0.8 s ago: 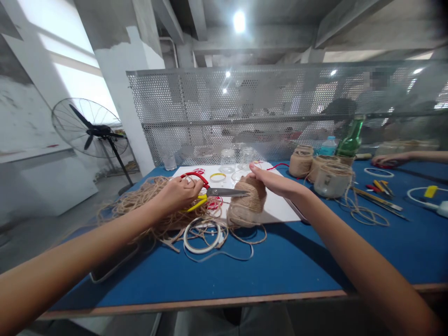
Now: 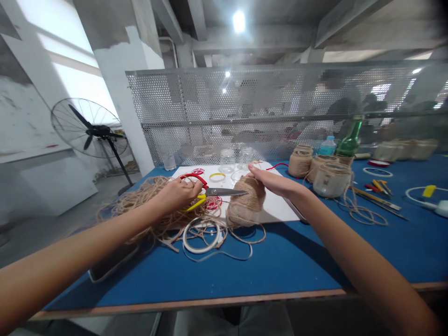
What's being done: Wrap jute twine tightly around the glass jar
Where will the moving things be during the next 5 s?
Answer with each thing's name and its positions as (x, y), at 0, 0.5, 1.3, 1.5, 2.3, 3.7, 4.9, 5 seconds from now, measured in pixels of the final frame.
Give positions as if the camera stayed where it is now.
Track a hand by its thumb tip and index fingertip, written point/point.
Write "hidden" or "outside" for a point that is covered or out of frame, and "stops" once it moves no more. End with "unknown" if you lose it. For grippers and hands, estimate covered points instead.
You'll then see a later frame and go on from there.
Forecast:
red and yellow scissors: (209, 191) (208, 192) (208, 192) (208, 192) (208, 194) (182, 202) stops
left hand: (197, 189)/(197, 187) (200, 191)/(196, 189) (197, 190)/(196, 188) (195, 189)/(195, 188) (197, 192)/(193, 191) (241, 229)/(231, 208) (234, 229)/(226, 232) (229, 218)/(226, 219)
right hand: (249, 165)/(241, 186) (249, 164)/(241, 187) (248, 165)/(242, 186) (248, 166)/(242, 186) (248, 166)/(239, 183) (244, 177)/(244, 188) (248, 175)/(249, 185) (248, 175)/(249, 186)

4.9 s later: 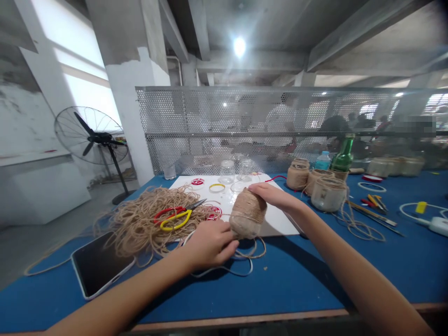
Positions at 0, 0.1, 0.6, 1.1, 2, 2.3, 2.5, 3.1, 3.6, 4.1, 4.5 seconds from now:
left hand: (235, 243)/(227, 246) (230, 231)/(226, 232) (237, 220)/(232, 217) (247, 219)/(239, 216) (244, 218)/(233, 215) (239, 216)/(231, 215) (236, 216)/(230, 206) (240, 220)/(237, 197) (243, 220)/(238, 197) (244, 223)/(236, 197) (235, 220)/(233, 199)
right hand: (249, 189)/(249, 198) (249, 189)/(249, 198) (245, 188)/(246, 199) (244, 188)/(246, 199) (246, 191)/(251, 201) (246, 191)/(250, 201) (246, 190)/(248, 200) (249, 191)/(258, 201) (244, 189)/(255, 203) stops

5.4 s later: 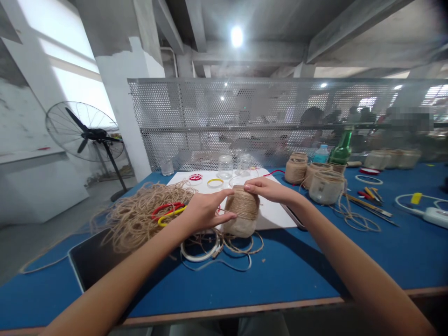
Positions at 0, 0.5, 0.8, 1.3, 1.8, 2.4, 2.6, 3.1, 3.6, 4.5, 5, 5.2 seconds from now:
left hand: (233, 214)/(230, 193) (232, 211)/(221, 203) (232, 211)/(224, 198) (237, 216)/(231, 205) (241, 215)/(231, 204) (246, 220)/(230, 205) (245, 217)/(229, 199) (237, 214)/(228, 197) (234, 210)/(224, 196) (234, 210)/(228, 201) (237, 217)/(229, 203) (236, 215)/(229, 203)
right hand: (245, 189)/(253, 197) (246, 189)/(253, 198) (246, 188)/(252, 198) (247, 191)/(258, 198) (242, 181)/(259, 196) (241, 189)/(252, 198) (241, 186)/(252, 195) (243, 186)/(252, 195) (245, 186)/(255, 194) (247, 186)/(252, 196) (249, 183)/(256, 198) (248, 176)/(249, 195)

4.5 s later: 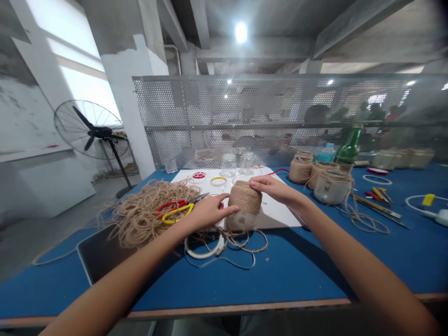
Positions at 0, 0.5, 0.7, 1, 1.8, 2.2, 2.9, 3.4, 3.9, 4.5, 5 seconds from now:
left hand: (238, 208)/(232, 199) (240, 215)/(233, 202) (240, 213)/(232, 201) (240, 213)/(232, 200) (237, 213)/(233, 195) (236, 208)/(228, 192) (240, 213)/(232, 205) (242, 214)/(230, 210) (243, 212)/(229, 209) (241, 212)/(231, 199) (241, 212)/(230, 201)
right hand: (251, 184)/(256, 194) (253, 181)/(260, 196) (252, 174)/(253, 193) (248, 178)/(260, 195) (248, 187)/(252, 193) (249, 185)/(255, 192) (251, 187)/(252, 193) (246, 183)/(249, 194) (245, 183)/(246, 193) (248, 184)/(251, 192) (251, 184)/(251, 192)

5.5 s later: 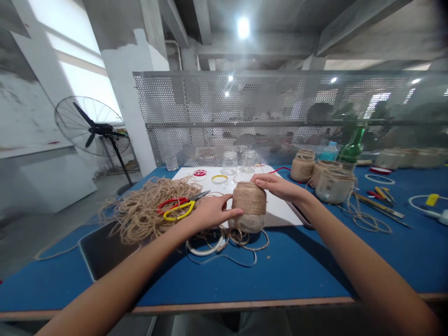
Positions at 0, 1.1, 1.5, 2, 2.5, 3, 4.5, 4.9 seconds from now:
left hand: (242, 212)/(234, 203) (249, 215)/(239, 203) (240, 213)/(236, 197) (238, 207)/(231, 198) (239, 209)/(233, 199) (243, 210)/(232, 199) (239, 207)/(228, 200) (235, 203)/(220, 205)
right hand: (256, 183)/(252, 190) (250, 185)/(263, 193) (252, 186)/(261, 194) (256, 184)/(263, 191) (256, 187)/(257, 194) (251, 182)/(260, 195) (254, 185)/(263, 193) (252, 183)/(261, 190)

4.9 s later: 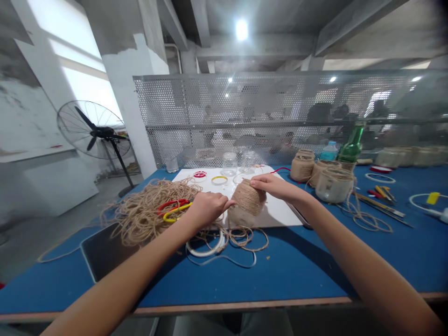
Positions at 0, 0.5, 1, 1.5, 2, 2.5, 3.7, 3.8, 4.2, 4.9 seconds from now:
left hand: (234, 203)/(220, 206) (232, 202)/(220, 206) (233, 202)/(221, 209) (241, 211)/(237, 197) (243, 212)/(237, 199) (245, 214)/(235, 200) (236, 208)/(233, 198) (236, 208)/(233, 204) (236, 209)/(234, 206) (237, 207)/(232, 208)
right hand: (250, 184)/(260, 191) (250, 184)/(260, 191) (251, 184)/(260, 192) (257, 188)/(261, 197) (253, 188)/(248, 191) (246, 183)/(257, 195) (252, 182)/(256, 193) (252, 183)/(257, 193) (249, 186)/(252, 192) (253, 208)/(239, 185)

